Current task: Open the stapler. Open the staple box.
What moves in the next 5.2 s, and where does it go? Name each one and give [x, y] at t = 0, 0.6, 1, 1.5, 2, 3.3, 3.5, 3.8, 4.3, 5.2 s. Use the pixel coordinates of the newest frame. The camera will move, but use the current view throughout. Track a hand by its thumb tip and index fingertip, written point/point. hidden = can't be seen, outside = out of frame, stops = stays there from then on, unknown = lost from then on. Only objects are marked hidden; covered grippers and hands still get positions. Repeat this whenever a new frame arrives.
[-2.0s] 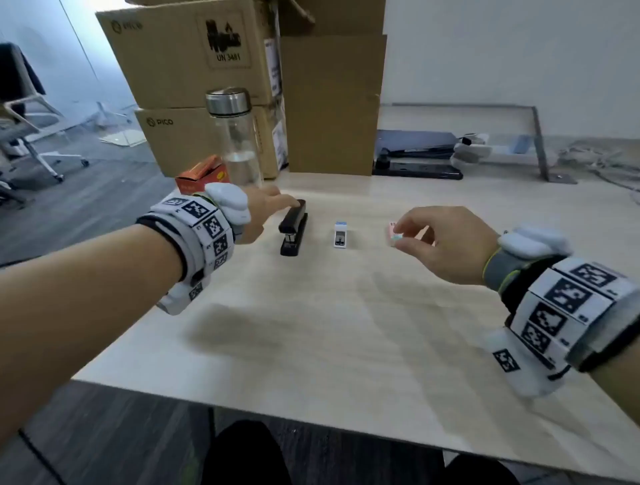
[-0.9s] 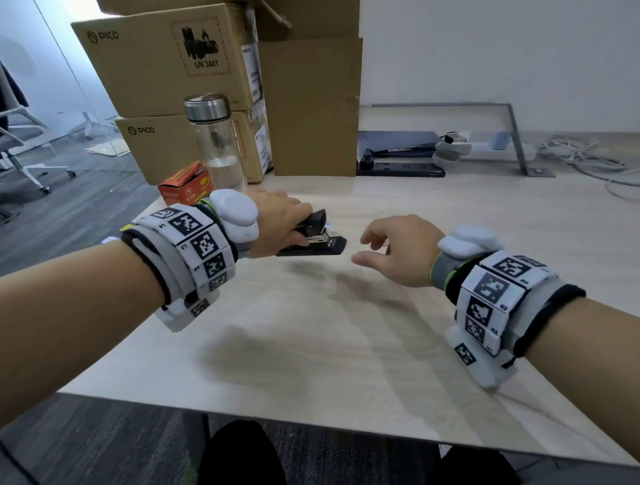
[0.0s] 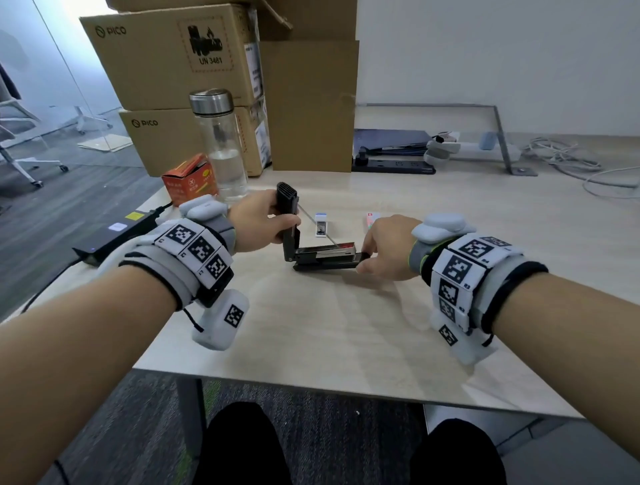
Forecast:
black stapler: [315, 255] [308, 261] [309, 267] [326, 271] [332, 270] [242, 261] stops
pink and green staple box: [372, 219] [372, 219] [372, 219] [372, 219] [373, 222] [401, 240] [401, 241] [407, 252] [427, 272] [417, 286]
left hand: [294, 217]/[294, 215] [253, 238]/[254, 223] [255, 257]/[248, 252] [313, 270]/[314, 253] [329, 268]/[324, 256] [400, 255]/[398, 235] [402, 259]/[404, 239] [403, 271]/[404, 249] [409, 291]/[406, 269] [399, 297]/[404, 264]
right hand: [355, 268]/[370, 270] [359, 282]/[374, 275] [364, 280]/[376, 274] [368, 251]/[379, 243] [376, 225]/[386, 214] [402, 238]/[422, 252] [403, 241]/[417, 248] [409, 269]/[411, 250] [437, 288]/[437, 269] [422, 284]/[425, 269]

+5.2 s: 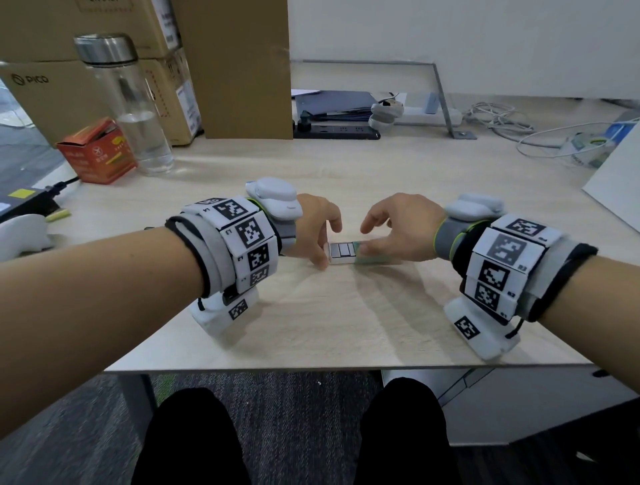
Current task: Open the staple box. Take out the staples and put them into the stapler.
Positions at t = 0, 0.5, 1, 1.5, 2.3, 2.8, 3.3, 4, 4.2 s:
black stapler: [153, 237] [153, 237] [153, 237] [153, 237] [153, 237] [153, 237] [246, 246] [242, 240] [241, 241]
pink and green staple box: [355, 252] [340, 257] [336, 257] [338, 258] [342, 254] stops
strip of staples: hidden hidden hidden hidden [302, 198] [267, 207] [251, 231] [252, 232] hidden
left hand: [332, 264]/[339, 230] [329, 257]/[324, 244] [326, 256]/[321, 247] [324, 252]/[317, 247] [306, 202]/[306, 193] [263, 208]/[264, 213] [237, 243]/[245, 232] stops
right hand: [355, 249]/[360, 233] [328, 251]/[327, 246] [330, 256]/[328, 249] [327, 253]/[326, 249] [299, 195]/[311, 203] [258, 212]/[261, 201] [247, 233]/[259, 233] [250, 243]/[262, 227] [257, 244]/[268, 237]

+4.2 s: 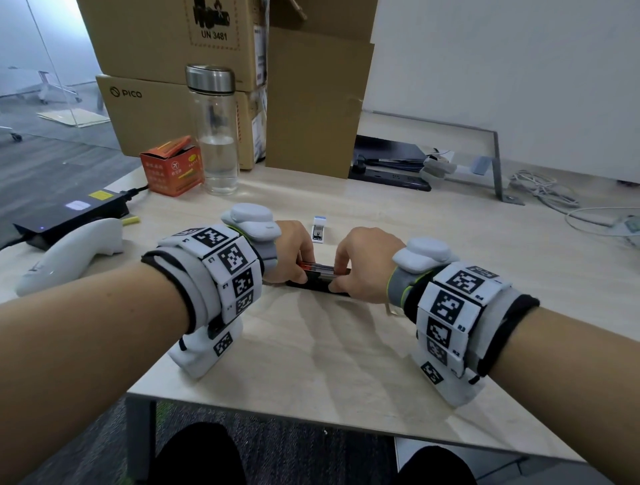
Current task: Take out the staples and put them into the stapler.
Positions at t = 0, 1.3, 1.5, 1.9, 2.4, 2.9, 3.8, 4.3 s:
black stapler: [316, 278] [332, 281] [335, 281] [325, 279] [325, 279] [325, 279] [331, 279] [318, 277]
strip of staples: hidden hidden [405, 298] [354, 231] [355, 242] [348, 261] [338, 270] hidden
right hand: [327, 282]/[337, 276] [400, 288]/[412, 296] [398, 282]/[408, 290] [354, 224]/[362, 235] [354, 245]/[357, 247] [345, 259]/[353, 264] [347, 283]/[353, 276] [356, 289]/[361, 269]

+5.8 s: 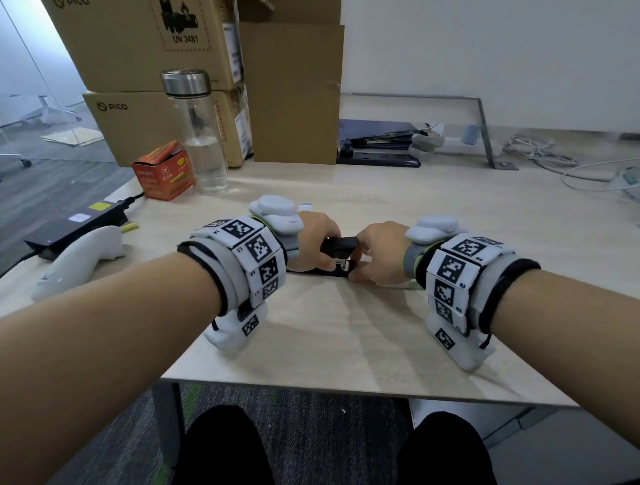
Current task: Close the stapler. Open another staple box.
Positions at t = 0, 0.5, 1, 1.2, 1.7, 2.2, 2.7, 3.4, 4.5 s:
black stapler: [334, 256] [327, 256] [333, 260] [331, 259] [263, 249] [257, 232] hidden hidden [249, 199]
small white and blue stapler: [305, 207] [305, 207] [305, 207] [305, 207] [305, 207] [305, 207] [305, 207] [326, 220] [321, 273]
left hand: [334, 265]/[331, 255] [337, 254]/[340, 245] [336, 260]/[340, 253] [333, 257]/[337, 248] [270, 222]/[282, 223] [257, 223]/[259, 219] [282, 208]/[301, 187] [324, 232]/[312, 222] [309, 273]/[312, 260]
right hand: [348, 276]/[352, 265] [350, 276]/[351, 265] [351, 277]/[355, 266] [350, 279]/[353, 266] [352, 279]/[355, 263] [355, 274]/[356, 261] [353, 275]/[356, 260] [347, 254]/[353, 243] [333, 277]/[337, 273]

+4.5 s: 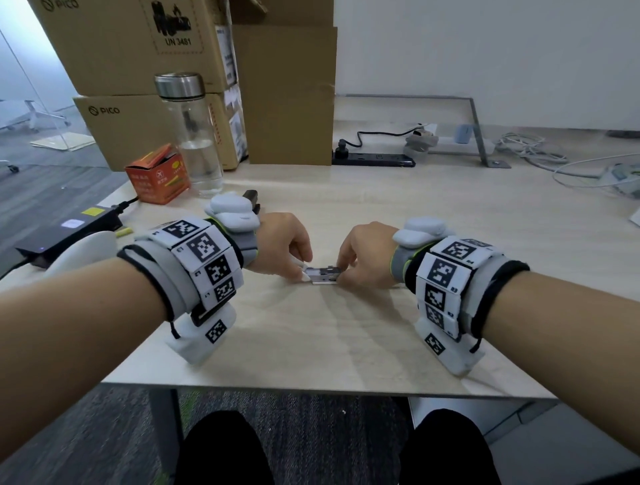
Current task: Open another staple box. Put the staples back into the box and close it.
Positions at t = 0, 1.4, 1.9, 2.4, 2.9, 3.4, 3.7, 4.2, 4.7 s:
small white and blue stapler: [321, 274] [339, 273] [333, 273] [333, 273] [333, 273] [333, 273] [333, 272] [342, 265] [342, 273]
strip of staples: hidden [388, 275] [366, 248] [346, 234] [351, 253] [347, 270] hidden hidden hidden
left hand: [309, 275]/[311, 261] [325, 275]/[329, 266] [338, 266]/[337, 253] [346, 244]/[346, 226] [348, 248]/[346, 223] [320, 280]/[321, 266] [318, 277]/[320, 267] [341, 270]/[337, 248] [350, 260]/[341, 264]
right hand: [333, 278]/[336, 273] [392, 277]/[402, 273] [360, 249]/[373, 251] [343, 238]/[348, 233] [343, 253]/[352, 248] [349, 271]/[355, 268] [352, 281]/[356, 268] [352, 280]/[357, 275] [353, 283]/[353, 275]

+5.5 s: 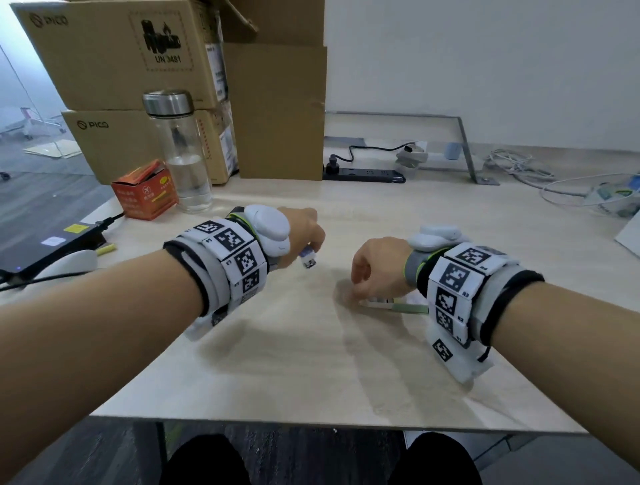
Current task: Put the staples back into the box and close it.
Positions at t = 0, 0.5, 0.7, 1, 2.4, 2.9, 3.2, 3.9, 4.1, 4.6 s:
small white and blue stapler: [308, 258] [279, 238] [278, 236] [278, 236] [278, 236] [278, 236] [278, 236] [278, 236] [283, 232] [286, 240]
pink and green staple box: [395, 304] [395, 304] [391, 301] [382, 286] [363, 260] [349, 262] [343, 250] stops
left hand: [292, 244]/[309, 247] [258, 232]/[281, 234] [259, 236]/[297, 227] [336, 276]/[339, 264] [347, 251]/[344, 259] [334, 234]/[326, 235] [295, 301]/[290, 279] [298, 279]/[288, 263] [287, 247]/[278, 223] [279, 242]/[289, 226]
right hand: [337, 298]/[355, 288] [381, 318]/[381, 283] [402, 320]/[399, 290] [393, 301]/[394, 284] [346, 274]/[355, 257] [340, 282]/[346, 252] [328, 269]/[352, 250] [327, 270]/[352, 249] [327, 266]/[349, 238] [332, 265]/[351, 237]

